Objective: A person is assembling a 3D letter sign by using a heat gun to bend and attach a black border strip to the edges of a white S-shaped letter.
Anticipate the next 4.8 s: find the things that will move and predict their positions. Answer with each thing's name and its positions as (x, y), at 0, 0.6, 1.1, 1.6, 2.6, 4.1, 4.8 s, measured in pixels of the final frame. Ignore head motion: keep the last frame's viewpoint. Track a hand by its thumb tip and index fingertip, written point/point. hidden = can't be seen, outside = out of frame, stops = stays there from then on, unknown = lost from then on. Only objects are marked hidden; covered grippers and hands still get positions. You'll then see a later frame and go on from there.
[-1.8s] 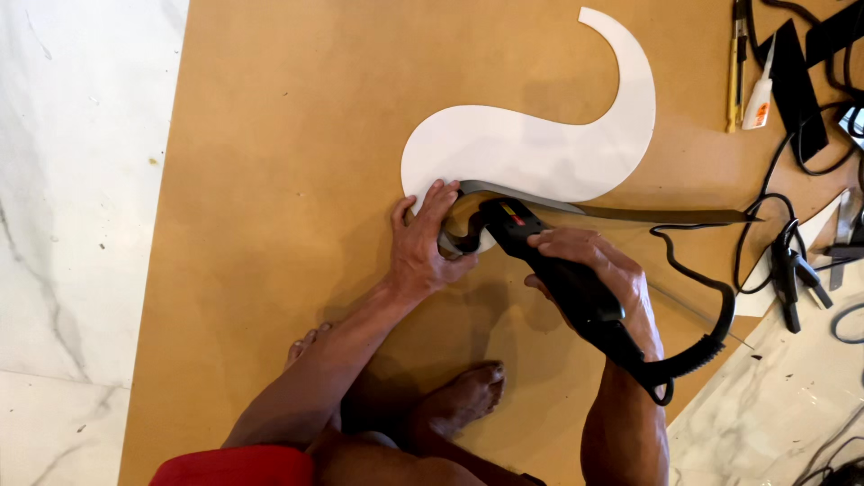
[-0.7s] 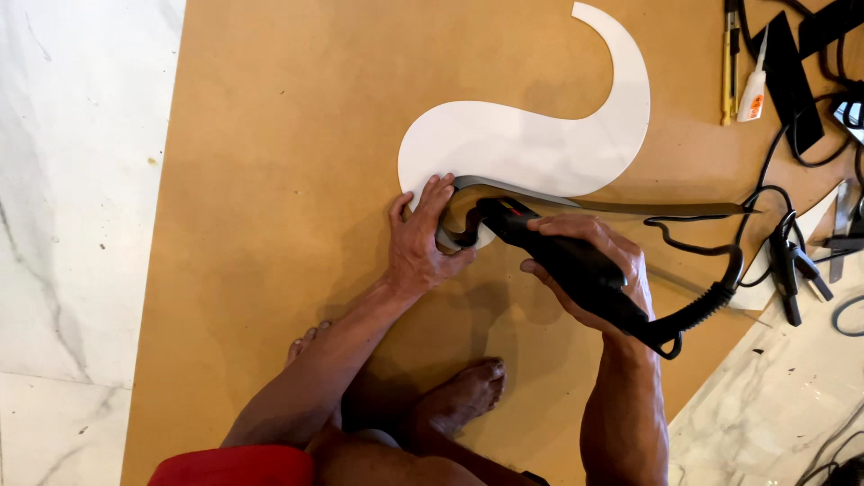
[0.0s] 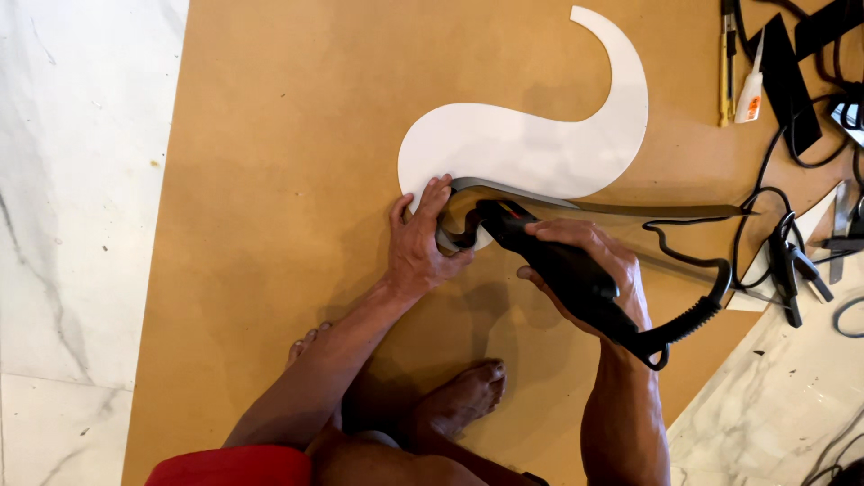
left hand: (469, 244)/(448, 190) (466, 245)/(443, 183) (467, 245)/(446, 185) (468, 250)/(448, 189) (469, 247)/(447, 187) (477, 228)/(481, 203) (478, 227)/(481, 201)

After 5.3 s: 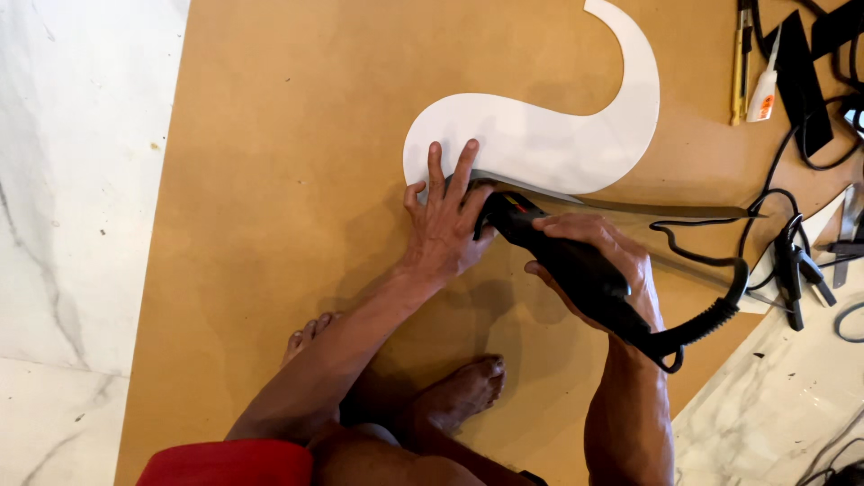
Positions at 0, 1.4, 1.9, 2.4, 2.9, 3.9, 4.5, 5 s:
black corded heating iron: (575, 267) (573, 281) (575, 281) (572, 285) (569, 284) (577, 282) (589, 270) (585, 271)
left hand: (482, 222)/(487, 193) (480, 237)/(452, 175) stops
right hand: (528, 265)/(544, 234) (524, 265)/(552, 238) (526, 267)/(555, 239) (521, 270)/(547, 243) (522, 270)/(550, 244) (531, 266)/(562, 237) (537, 254)/(561, 229) (535, 255)/(563, 229)

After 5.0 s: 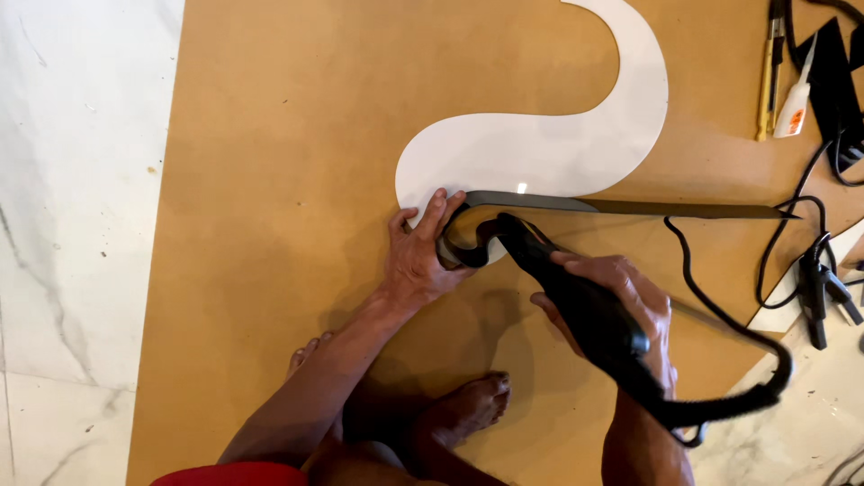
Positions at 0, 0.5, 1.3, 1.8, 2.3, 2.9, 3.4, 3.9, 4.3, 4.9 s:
white S-shaped letter: (532, 154) (534, 154) (531, 152) (531, 151) (531, 150) (515, 146) stops
left hand: (482, 256)/(446, 199) (478, 253)/(445, 198) (482, 257)/(444, 200) (483, 254)/(444, 202) (477, 251)/(445, 200) (487, 261)/(442, 215) (493, 279)/(444, 199) (492, 253)/(463, 185) (496, 247)/(468, 183) (497, 244)/(485, 184)

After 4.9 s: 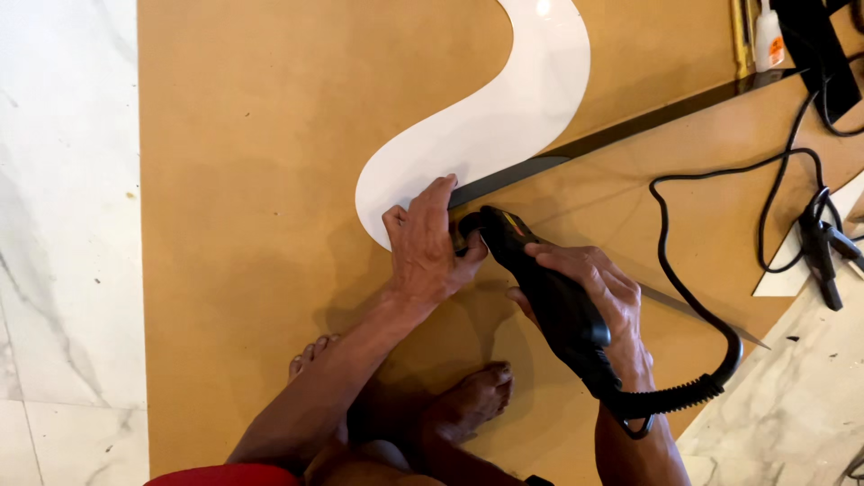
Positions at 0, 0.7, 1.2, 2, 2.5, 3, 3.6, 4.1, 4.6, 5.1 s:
long black border strip: (456, 197) (454, 197) (443, 201) (443, 200) (442, 202) (441, 203) stops
left hand: (475, 234)/(451, 175) (470, 235)/(447, 182) (465, 237)/(436, 183) (465, 234)/(435, 181) (471, 236)/(441, 180) (461, 244)/(434, 187) (468, 274)/(461, 182) (466, 268)/(458, 174) (482, 234)/(475, 166) (483, 231)/(478, 165)
right hand: (514, 287)/(535, 260) (514, 284)/(538, 257) (513, 287)/(540, 259) (520, 283)/(547, 256) (522, 282)/(549, 259) (524, 288)/(549, 262) (519, 285)/(547, 258) (521, 281)/(549, 254) stops

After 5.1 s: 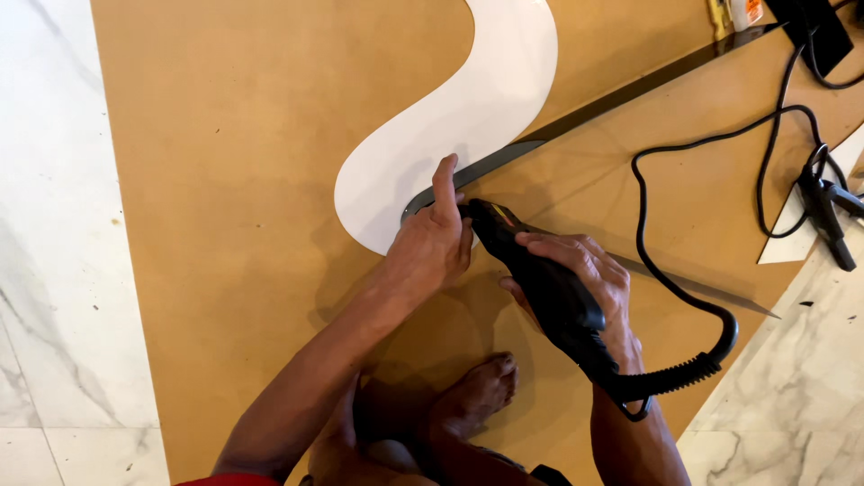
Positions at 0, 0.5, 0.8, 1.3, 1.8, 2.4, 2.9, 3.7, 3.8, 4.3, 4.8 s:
black corded heating iron: (551, 289) (550, 289) (551, 291) (552, 298) (544, 284) (524, 294) (525, 293) (533, 291) (533, 293) (546, 283) (542, 280)
small white glue bottle: (747, 12) (747, 12) (747, 12) (747, 12) (747, 12) outside (720, 78) (685, 314) (600, 337) (538, 317) (489, 300)
left hand: (463, 226)/(451, 161) (462, 227)/(453, 172) (481, 235)/(492, 209) (549, 309)/(573, 256) (531, 302)/(563, 264) (517, 295)/(551, 263) (531, 308)/(550, 267) (513, 294)/(566, 263) (516, 296)/(566, 264) (526, 291)/(566, 252) (534, 295)/(571, 252)
right hand: (505, 273)/(526, 247) (503, 273)/(527, 246) (507, 274)/(528, 248) (538, 266)/(542, 242) (747, 192)/(765, 183) (751, 12)/outside (740, 10)/outside (672, 307)/(699, 309) (584, 333)/(607, 319) (438, 290)/(457, 290) (517, 285)/(575, 228)

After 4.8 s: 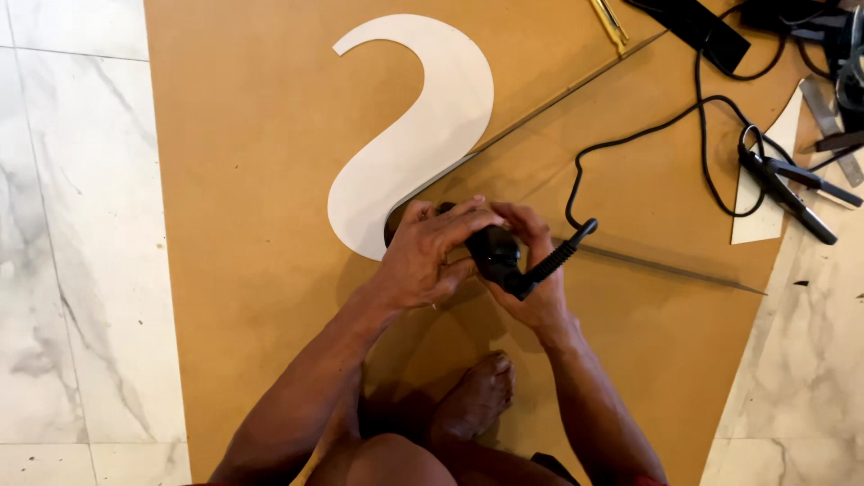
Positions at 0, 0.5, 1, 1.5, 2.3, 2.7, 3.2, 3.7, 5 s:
long black border strip: (393, 216) (426, 187) (401, 214) stops
small white glue bottle: (461, 285) (430, 282) stops
left hand: (485, 264)/(502, 218) (426, 235)/(426, 191) (418, 240)/(421, 191) (423, 235)/(421, 190) (431, 221)/(428, 182) (414, 232)/(417, 191) (425, 231)/(413, 229) (424, 222)/(413, 226) (428, 222)/(418, 218)
right hand: (478, 265)/(512, 205) (470, 256)/(485, 209) (459, 243)/(474, 217) (461, 235)/(475, 213) (462, 237)/(470, 208) (463, 238)/(475, 210) (464, 239)/(474, 212) (468, 251)/(474, 216) (460, 238)/(470, 210)

